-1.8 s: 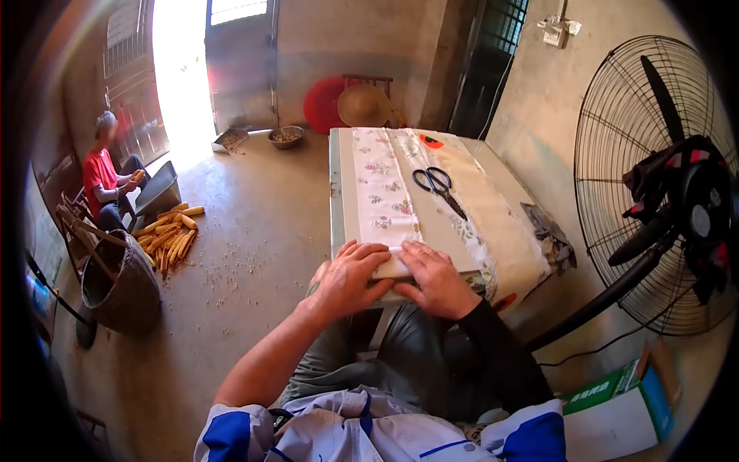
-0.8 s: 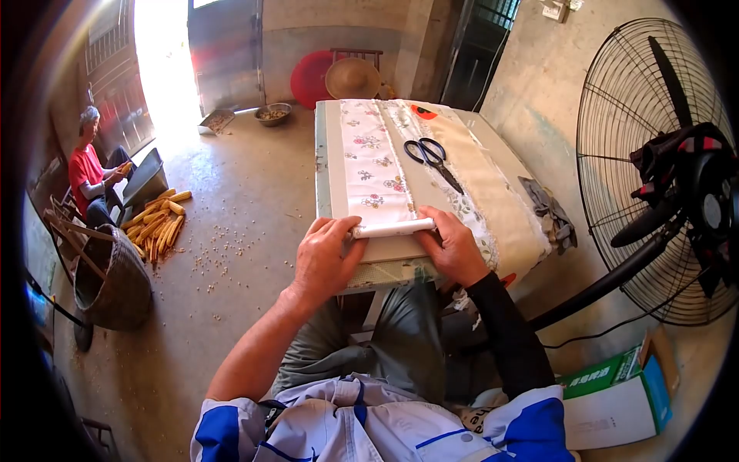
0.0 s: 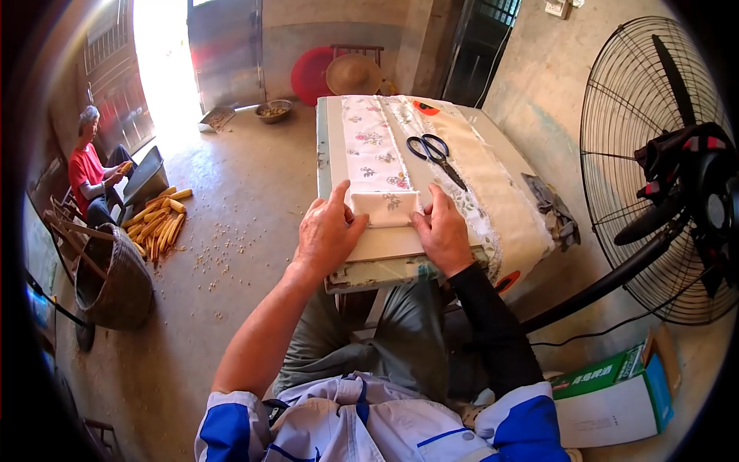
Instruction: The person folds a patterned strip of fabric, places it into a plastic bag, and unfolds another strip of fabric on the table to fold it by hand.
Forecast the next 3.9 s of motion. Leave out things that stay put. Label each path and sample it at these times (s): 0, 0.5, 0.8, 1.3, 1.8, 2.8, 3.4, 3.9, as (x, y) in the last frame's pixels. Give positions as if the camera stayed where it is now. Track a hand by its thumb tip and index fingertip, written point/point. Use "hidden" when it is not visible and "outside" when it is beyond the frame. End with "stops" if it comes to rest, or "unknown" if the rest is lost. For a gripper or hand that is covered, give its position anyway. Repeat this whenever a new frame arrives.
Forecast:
left hand: (361, 218)/(351, 191) (363, 219)/(361, 215) (362, 220)/(361, 216) (390, 221)/(392, 206) (390, 278)/(379, 227) (404, 267)/(400, 234) (401, 257)/(397, 223) (397, 264)/(405, 231)
right hand: (415, 214)/(430, 189) (358, 232)/(368, 196) (366, 244)/(391, 198) (373, 238)/(395, 198) (382, 270)/(394, 229) (393, 199)/(388, 183) (378, 189)/(380, 169) (379, 190)/(380, 169)

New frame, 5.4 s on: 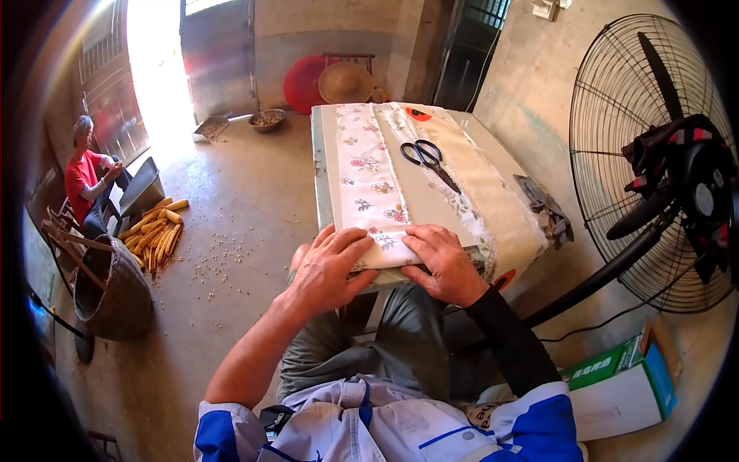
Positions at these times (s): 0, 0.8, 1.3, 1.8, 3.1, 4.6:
white floral fabric strip: (368, 185) (367, 171) (367, 170) (367, 170) (370, 177) (365, 171)
left hand: (369, 275)/(370, 241) (352, 234)/(348, 211) (352, 229)/(337, 194) (389, 246)/(382, 211) (361, 252)/(360, 227) (359, 233)/(358, 226)
right hand: (405, 271)/(406, 237) (409, 228)/(420, 200) (404, 222)/(410, 207) (400, 221)/(404, 210) (417, 245)/(419, 217) (362, 253)/(372, 210)

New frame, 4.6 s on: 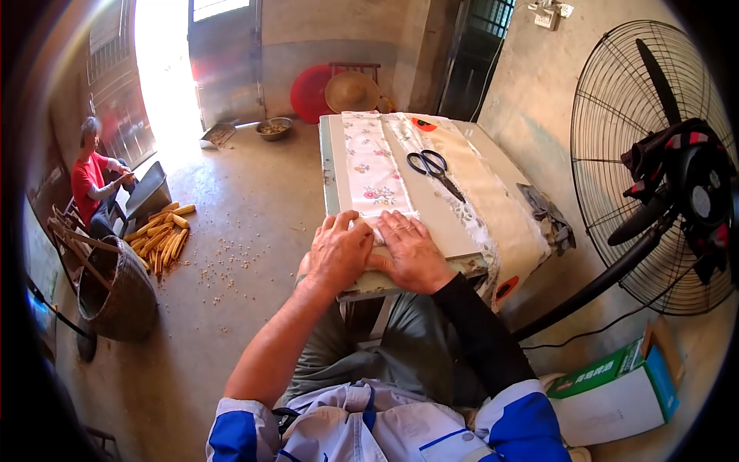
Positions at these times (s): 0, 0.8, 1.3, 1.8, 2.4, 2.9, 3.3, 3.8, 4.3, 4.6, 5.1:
white floral fabric strip: (373, 180) (373, 178) (370, 176) (370, 176) (370, 176) (375, 195) (375, 195) (373, 185) (373, 183) stops
left hand: (367, 239)/(366, 232) (421, 250)/(394, 213) (399, 254)/(379, 217) (404, 265)/(388, 219) (397, 276)/(373, 218) (389, 288)/(379, 248) (366, 273)/(367, 251) (363, 243)/(352, 228) (362, 236)/(342, 202) (376, 237)/(369, 198) (388, 259)/(385, 222)
right hand: (370, 259)/(380, 218) (390, 262)/(399, 216) (384, 265)/(398, 218) (386, 264)/(398, 216) (384, 262)/(399, 218) (415, 277)/(410, 246) (420, 267)/(417, 243) (413, 239)/(428, 211) (409, 232)/(428, 206) (406, 231)/(422, 216) (361, 259)/(373, 218)

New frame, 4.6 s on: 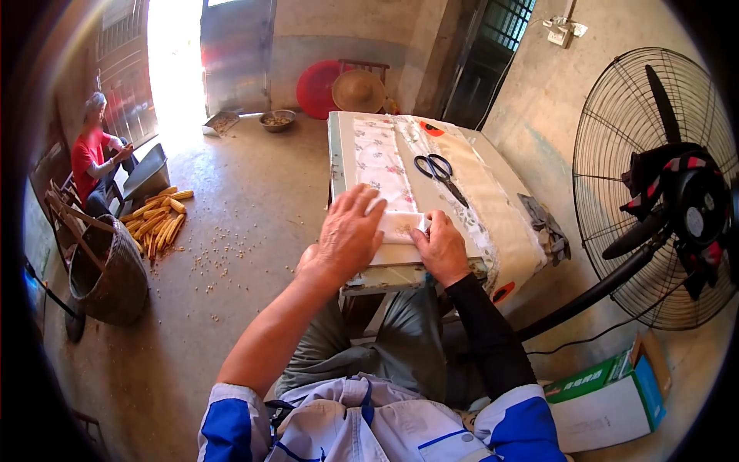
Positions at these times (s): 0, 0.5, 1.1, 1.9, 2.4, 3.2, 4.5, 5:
white floral fabric strip: (382, 180) (383, 177) (382, 180) (388, 198) (387, 188) (384, 184) (385, 178) (386, 185)
left hand: (384, 235)/(381, 196) (393, 257)/(392, 221) (395, 260)/(384, 219) (369, 268)/(370, 238) (368, 246)/(366, 222) (368, 225)/(354, 188) (413, 238)/(407, 212) (392, 242)/(375, 211)
right hand: (412, 231)/(429, 217) (369, 255)/(382, 216) (387, 264)/(403, 219) (417, 270)/(419, 239) (421, 246)/(425, 219) (410, 223)/(433, 200) (387, 252)/(405, 213) (382, 252)/(405, 213)

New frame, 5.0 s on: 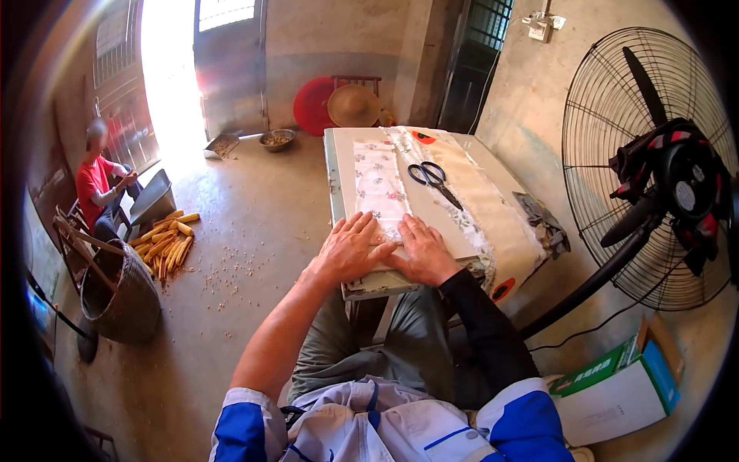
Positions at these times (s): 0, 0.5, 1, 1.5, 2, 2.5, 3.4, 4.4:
white floral fabric strip: (380, 194) (385, 211) (384, 208) (383, 198) (384, 197) (383, 197) (384, 204) (388, 210)
left hand: (389, 248)/(372, 219) (383, 283)/(374, 242) (368, 269)/(369, 243) (363, 239)/(362, 222) (364, 232)/(353, 203) (391, 247)/(386, 220) (389, 263)/(382, 232) (370, 255)/(369, 235)
right hand: (380, 258)/(401, 220) (409, 278)/(410, 246) (412, 269)/(413, 240) (410, 241)/(427, 215) (407, 229)/(424, 205) (404, 229)/(409, 221) (386, 266)/(399, 227) (416, 257)/(415, 231)

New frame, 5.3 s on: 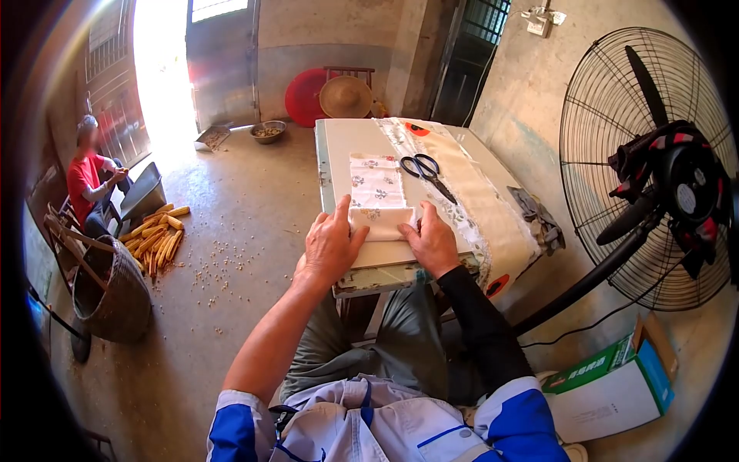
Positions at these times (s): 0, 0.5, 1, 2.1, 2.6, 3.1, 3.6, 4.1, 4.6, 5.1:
white floral fabric strip: (378, 199) (377, 196) (377, 198) (382, 213) (381, 206) (380, 204) (380, 203) (383, 204) (383, 204) hidden
left hand: (362, 230)/(346, 196) (390, 246)/(381, 217) (388, 247)/(377, 214) (363, 258)/(361, 236) (362, 232)/(352, 210) (357, 222)/(343, 195) (398, 256)/(381, 218) stops
right hand: (401, 224)/(422, 204) (397, 226)/(418, 211) (380, 241)/(391, 213) (407, 257)/(408, 233) (403, 233)/(424, 205) (400, 226)/(403, 206) (400, 227)/(403, 219) (616, 461)/outside outside outside

